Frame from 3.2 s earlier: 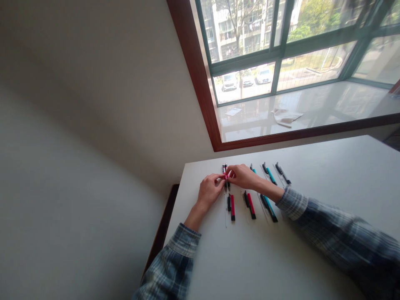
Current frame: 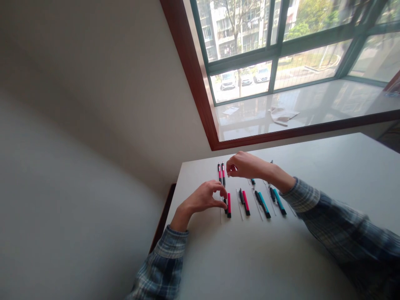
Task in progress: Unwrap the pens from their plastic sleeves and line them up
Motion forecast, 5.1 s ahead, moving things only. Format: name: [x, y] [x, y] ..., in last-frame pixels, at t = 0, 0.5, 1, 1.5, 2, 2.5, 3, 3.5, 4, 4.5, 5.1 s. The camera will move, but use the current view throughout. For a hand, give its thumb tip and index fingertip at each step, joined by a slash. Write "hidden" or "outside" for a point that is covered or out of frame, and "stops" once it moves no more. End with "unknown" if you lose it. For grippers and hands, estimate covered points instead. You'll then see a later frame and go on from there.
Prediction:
black pen grip section: [225, 202] [207, 176] [211, 176] stops
left hand: [230, 208]/[226, 201] [216, 176]/[217, 172] [218, 176]/[214, 172] [219, 175]/[215, 172] [219, 176]/[216, 173] stops
right hand: [232, 173]/[231, 177] [228, 173]/[227, 175] [221, 170]/[220, 171] [219, 171]/[219, 172] [220, 171]/[219, 172] [218, 173]/[222, 174] [218, 171]/[227, 176] [221, 172]/[220, 173] [220, 173]/[222, 175] [220, 172]/[226, 176] [221, 174]/[224, 177]

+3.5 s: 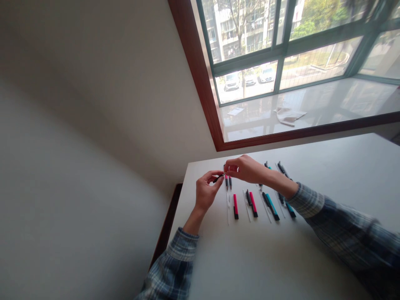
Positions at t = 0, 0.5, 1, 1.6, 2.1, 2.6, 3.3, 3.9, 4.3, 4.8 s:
black pen grip section: [217, 178] [217, 179] [218, 179] [218, 179] [216, 172] [205, 169] [202, 164] [203, 165] [211, 176] [211, 178]
thin white ink refill: [228, 211] [228, 211] [228, 211] [228, 211] [228, 211] [228, 211] [213, 204] [210, 202] [222, 177] [220, 169]
left hand: [225, 177]/[224, 173] [225, 177]/[224, 173] [226, 177]/[224, 172] [227, 178]/[225, 173] [220, 174]/[217, 167] [208, 173]/[208, 173] [205, 169]/[206, 169] [207, 168]/[208, 170] [221, 175]/[221, 178] [219, 174]/[219, 180]
right hand: [227, 173]/[226, 174] [226, 174]/[228, 176] [226, 174]/[232, 178] [228, 175]/[230, 178] [226, 176]/[232, 182] [230, 186]/[230, 191] [223, 190]/[226, 193] [222, 192]/[226, 194] [231, 171]/[231, 177] [228, 174]/[228, 175]

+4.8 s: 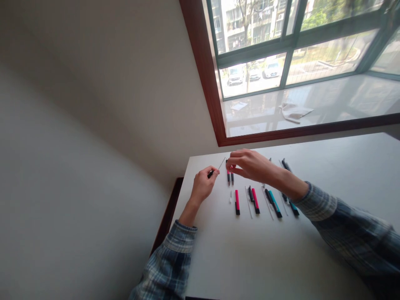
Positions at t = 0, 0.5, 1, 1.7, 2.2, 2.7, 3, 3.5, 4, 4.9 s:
black pen grip section: [211, 174] [212, 171] [212, 177] [213, 178] [214, 177] [215, 178] [217, 181] [222, 189] [217, 183] [207, 168]
thin white ink refill: [221, 165] [222, 160] [223, 164] [225, 164] [225, 166] [225, 166] [227, 167] [229, 167] [228, 166] [210, 159]
left hand: [219, 171]/[219, 177] [220, 167]/[220, 172] [223, 172]/[221, 177] [225, 173]/[224, 178] [226, 172]/[224, 177] [227, 174]/[225, 177] [231, 181]/[226, 185] [236, 198]/[233, 190] [231, 184]/[230, 183] [213, 161]/[217, 165]
right hand: [228, 170]/[228, 171] [233, 187]/[234, 193] [228, 156]/[226, 154] [227, 156]/[227, 155] [224, 164]/[225, 165] [224, 164]/[225, 164] [226, 160]/[227, 158] [226, 158]/[228, 157] [225, 161]/[225, 160] [232, 193]/[228, 196]

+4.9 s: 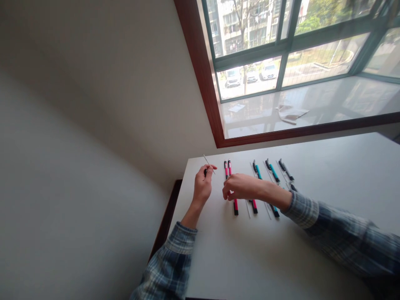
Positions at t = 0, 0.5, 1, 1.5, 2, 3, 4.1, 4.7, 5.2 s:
black pen grip section: [206, 172] [207, 173] [209, 175] [213, 179] [214, 180] [212, 183] [212, 184] [214, 183] [221, 186]
red pen barrel with black clip: [236, 206] [236, 206] [234, 204] [236, 204] [230, 194] [225, 178] [225, 178] [226, 176] [230, 179]
thin white ink refill: [209, 164] [206, 163] [207, 167] [212, 169] [213, 170] [207, 175] [207, 176] [208, 176] [217, 178]
left hand: [212, 166]/[216, 170] [214, 169]/[215, 170] [217, 172]/[218, 174] [221, 175]/[225, 178] [226, 176]/[227, 180] [226, 180]/[228, 181] [227, 181]/[229, 181] [229, 180]/[229, 182] [234, 186]/[231, 191]

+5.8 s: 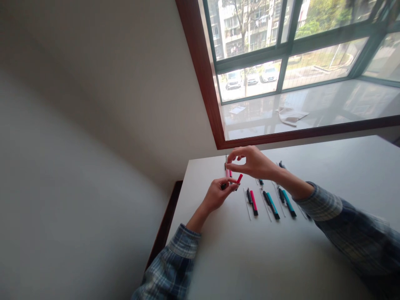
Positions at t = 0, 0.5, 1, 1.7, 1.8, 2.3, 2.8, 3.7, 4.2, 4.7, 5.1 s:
black pen grip section: [224, 186] [217, 185] [216, 183] [217, 183] [216, 183] [210, 171] [210, 170] [232, 149] [239, 146] [242, 141] [238, 143]
red pen barrel with black clip: [239, 180] [230, 177] [230, 175] [230, 175] [230, 174] [224, 155] [222, 155] [225, 171] [226, 173] [229, 173] [232, 175]
thin white ink refill: [226, 166] [233, 159] [230, 161] [228, 160] [228, 159] [224, 146] [223, 145] [224, 159] [228, 160] [230, 160] [233, 161]
left hand: [240, 184]/[239, 185] [233, 181]/[233, 182] [232, 179]/[233, 180] [232, 179]/[233, 179] [232, 179]/[233, 179] [222, 167]/[223, 169] [221, 166]/[223, 167] [228, 176]/[228, 173] [228, 177]/[228, 176] [231, 179]/[232, 179] [233, 182]/[235, 181]
right hand: [227, 166]/[228, 168] [232, 158]/[233, 158] [230, 166]/[231, 166] [228, 167]/[230, 167] [229, 165]/[230, 164] [218, 165]/[219, 170] [213, 168]/[214, 171] [232, 154]/[229, 150] [236, 152]/[232, 146] [238, 142]/[235, 135] [237, 147]/[236, 141]

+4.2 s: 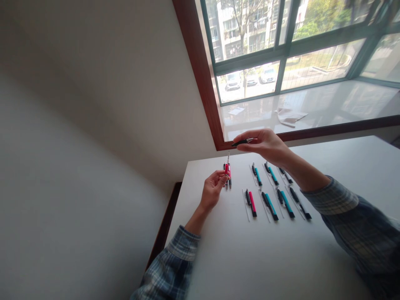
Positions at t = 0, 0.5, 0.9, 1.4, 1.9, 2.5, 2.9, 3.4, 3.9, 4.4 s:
black pen grip section: [240, 142] [243, 137] [239, 140] [235, 147] [231, 152] [231, 154] [230, 156] [230, 157] [234, 156] [246, 166]
red pen barrel with black clip: [227, 171] [230, 171] [232, 173] [232, 173] [231, 170] [230, 170] [229, 171] [230, 170] [231, 171] [239, 179]
left hand: [229, 176]/[229, 174] [232, 177]/[233, 177] [234, 180]/[235, 180] [234, 179]/[235, 179] [233, 176]/[235, 175] [233, 176]/[234, 175] [232, 176]/[233, 175] [232, 177]/[233, 176] [234, 177]/[235, 177] [239, 186]/[240, 185]
right hand: [238, 148]/[233, 143] [239, 138]/[236, 131] [238, 143]/[237, 138] [233, 151]/[231, 146] [229, 159]/[229, 153] [229, 162]/[229, 156] [230, 159]/[229, 157] [230, 161]/[230, 159] [230, 162]/[229, 157] [255, 173]/[248, 158]

